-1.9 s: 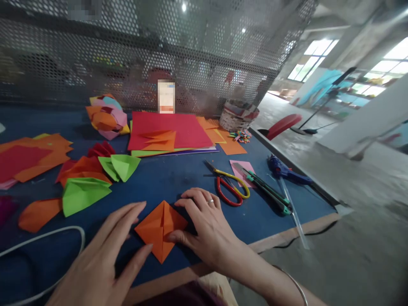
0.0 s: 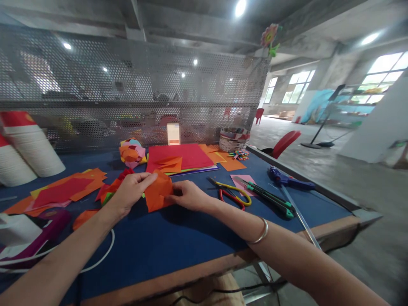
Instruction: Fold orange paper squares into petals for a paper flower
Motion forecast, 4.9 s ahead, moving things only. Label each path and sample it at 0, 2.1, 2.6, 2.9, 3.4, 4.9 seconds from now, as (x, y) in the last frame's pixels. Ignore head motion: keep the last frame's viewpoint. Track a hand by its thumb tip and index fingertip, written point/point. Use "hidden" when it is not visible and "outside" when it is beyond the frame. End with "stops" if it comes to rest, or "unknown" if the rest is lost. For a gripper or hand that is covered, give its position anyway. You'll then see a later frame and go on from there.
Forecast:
orange folded paper petal: (159, 190) (170, 179) (169, 179) (169, 180) (170, 180) (168, 184)
left hand: (160, 175)/(158, 180) (158, 176)/(157, 178) (159, 177)/(158, 181) (158, 174)/(154, 172) (164, 183)/(161, 178) (164, 183)/(160, 182)
right hand: (161, 200)/(164, 197) (168, 181)/(167, 181) unknown

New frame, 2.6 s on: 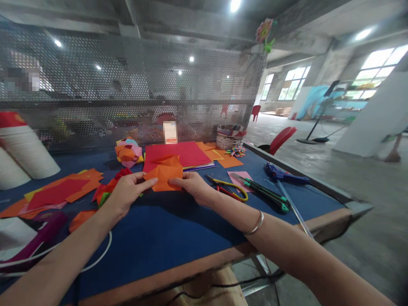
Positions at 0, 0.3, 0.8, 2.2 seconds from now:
left hand: (156, 176)/(155, 179) (155, 172)/(151, 171) (161, 181)/(158, 176) (161, 182)/(156, 181)

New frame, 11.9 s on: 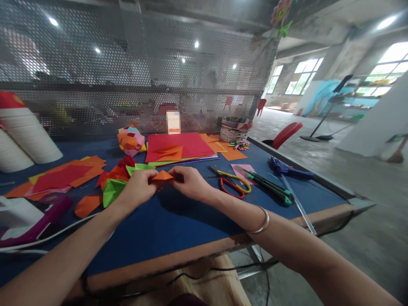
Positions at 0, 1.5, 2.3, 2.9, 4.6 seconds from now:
orange folded paper petal: (163, 177) (168, 175) (168, 170) (144, 171) (131, 174)
right hand: (163, 181)/(166, 180) (167, 177)/(170, 176) (170, 173)/(172, 168) (150, 172)/(153, 168) (169, 159)/(169, 154)

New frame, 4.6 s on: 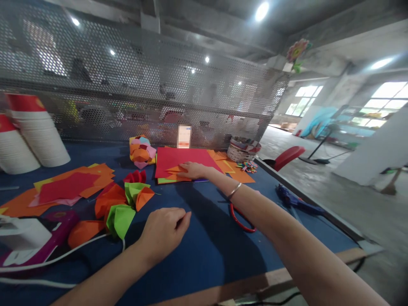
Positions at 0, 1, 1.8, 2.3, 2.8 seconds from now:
orange folded paper square: (179, 173) (186, 195) (188, 194) (185, 195) (185, 201)
left hand: (189, 221)/(179, 225) (177, 185)/(182, 190) (178, 188)/(183, 192) (176, 183)/(182, 191) (184, 194)/(186, 197)
right hand: (179, 175)/(178, 169) (188, 199)/(191, 196) (188, 200)/(189, 196) (190, 197)/(190, 195) (189, 201)/(191, 182)

